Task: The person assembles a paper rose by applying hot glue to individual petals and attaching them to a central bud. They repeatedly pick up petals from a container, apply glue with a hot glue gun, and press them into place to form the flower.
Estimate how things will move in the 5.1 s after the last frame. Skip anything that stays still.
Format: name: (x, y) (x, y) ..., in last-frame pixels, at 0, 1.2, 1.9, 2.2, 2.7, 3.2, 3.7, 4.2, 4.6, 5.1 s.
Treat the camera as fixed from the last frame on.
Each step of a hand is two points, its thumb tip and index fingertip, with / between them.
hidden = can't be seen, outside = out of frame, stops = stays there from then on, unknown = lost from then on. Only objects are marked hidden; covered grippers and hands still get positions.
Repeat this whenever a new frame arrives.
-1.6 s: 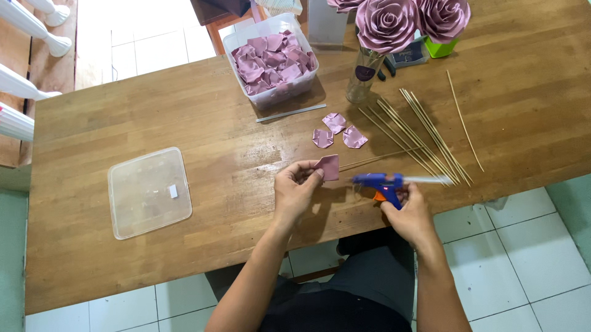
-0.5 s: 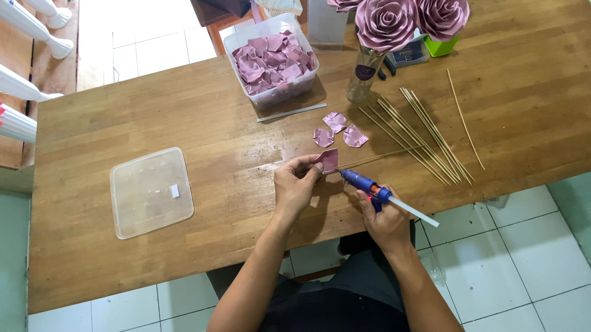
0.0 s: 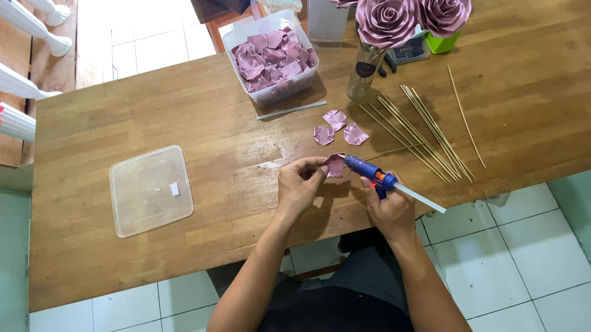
pink rose on a wooden skewer: (332, 170) (332, 170) (349, 154) (370, 159) (364, 161) (358, 177) (359, 181) (357, 183) (375, 171) (346, 166)
pink petal: (334, 165) (309, 150) (301, 141) (339, 155) (344, 153) hidden hidden hidden hidden hidden
left hand: (329, 169)/(328, 160) (306, 157)/(300, 150) (292, 146)/(291, 144) (329, 159)/(326, 160) (343, 169)/(339, 157) (345, 167)/(312, 139) (350, 169)/(286, 124) (362, 198)/(300, 113) (366, 195)/(332, 149) (304, 169)/(297, 160)
right hand: (363, 179)/(378, 189) (370, 174)/(386, 174) (348, 158)/(356, 147) (358, 151)/(362, 153) (362, 149)/(364, 156) (360, 160)/(358, 177) (368, 164)/(372, 184) (347, 179)/(362, 176) (360, 180)/(375, 160) (359, 161)/(358, 161)

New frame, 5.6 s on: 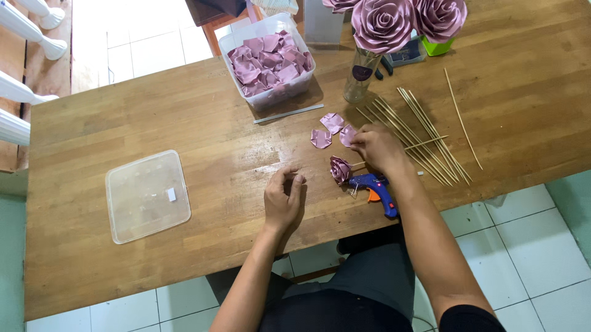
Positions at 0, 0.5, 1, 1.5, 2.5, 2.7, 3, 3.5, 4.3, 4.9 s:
blue hot glue gun: (375, 188) (375, 188) (372, 191) (373, 196) (360, 203) (361, 198) (360, 198) (363, 199) (374, 218) (374, 218)
pink rose on a wooden skewer: (341, 170) (341, 170) (341, 170) (341, 170) (341, 170) (341, 170) (341, 170) (341, 170) (334, 161) (383, 180)
pink petal: (349, 136) (335, 189) (320, 177) (322, 174) (321, 182) (323, 186) (326, 188) (323, 174) (303, 164) (327, 181)
left hand: (300, 176)/(298, 170) (332, 191)/(333, 178) (317, 184)/(312, 170) (311, 181)/(309, 168) (312, 184)/(313, 172) (314, 187)/(316, 175) (316, 188)/(319, 177) (313, 177)/(311, 167) (293, 166)/(294, 164) (314, 174)/(312, 178)
right hand: (353, 149)/(353, 145) (338, 177)/(337, 177) (377, 210)/(383, 195) (364, 205)/(359, 205) (344, 203)/(360, 211) (349, 198)/(364, 206) (345, 198)/(358, 208) (357, 205)/(364, 206) (351, 162)/(347, 161) (380, 175)/(374, 167)

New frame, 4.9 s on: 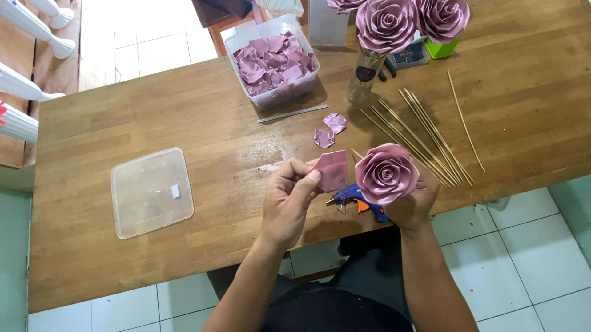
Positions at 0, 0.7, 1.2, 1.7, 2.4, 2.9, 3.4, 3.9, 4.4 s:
pink rose on a wooden skewer: (386, 174) (372, 184) (361, 191) (362, 190) (347, 186) (353, 186) (364, 150) stops
pink petal: (331, 171) (343, 179) hidden hidden hidden hidden hidden hidden hidden
pink petal: (324, 138) (324, 138) (324, 138) (324, 138) (324, 138) (324, 138) (324, 138) (318, 144) (332, 182)
left hand: (318, 172)/(316, 175) (340, 181)/(337, 185) (352, 184)/(326, 159) (359, 188)/(337, 155) (264, 158)/(348, 129) (262, 159)/(341, 123) (312, 153)/(312, 145) (322, 148)/(323, 147) (327, 174)/(312, 158)
right hand: (383, 172)/(377, 164) (366, 185)/(362, 173) (352, 198)/(353, 177) (351, 186)/(355, 174) (376, 196)/(352, 177) (345, 195)/(356, 180) (381, 152)/(383, 151) (380, 193)/(385, 189) (360, 208)/(371, 195)

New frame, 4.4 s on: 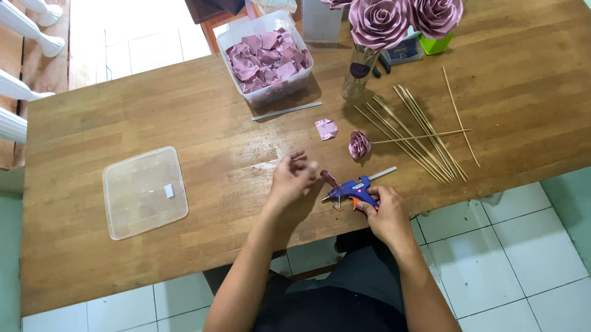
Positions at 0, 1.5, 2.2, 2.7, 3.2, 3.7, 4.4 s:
blue hot glue gun: (357, 191) (401, 187) (394, 176) (394, 173) (354, 194) (362, 187) (369, 179)
pink petal: (328, 178) (354, 180) (359, 190) (341, 171) (324, 166) (323, 168) (334, 171)
left hand: (323, 170)/(308, 154) (346, 195)/(346, 191) (345, 187)/(348, 184) (336, 181)/(330, 167) (320, 172)/(316, 159) (322, 174)/(320, 161) (325, 177)/(326, 164)
right hand: (357, 204)/(368, 190) (400, 205)/(411, 191) (364, 192)/(374, 178) (384, 179)/(374, 179) (342, 199)/(355, 202) (354, 192)/(367, 200) (355, 185)/(370, 195)

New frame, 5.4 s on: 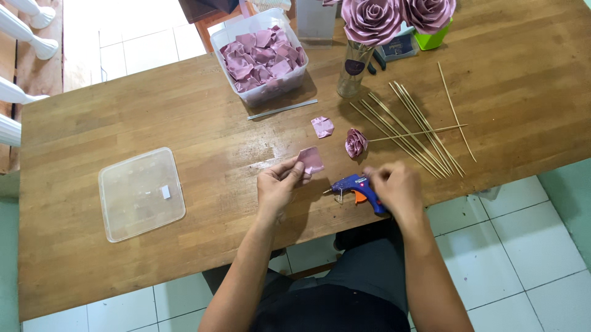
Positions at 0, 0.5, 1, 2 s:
pink rose on a wooden skewer: (356, 144) (371, 132) (378, 165) (365, 178)
pink petal: (311, 160) (303, 155) (346, 159) hidden
left hand: (302, 165)/(300, 158) (292, 154)/(294, 152) (342, 162)/(342, 162) (311, 152)/(353, 148)
right hand: (370, 172)/(376, 177) (379, 139)/(381, 141) (375, 153)/(366, 146) (380, 167)/(366, 164)

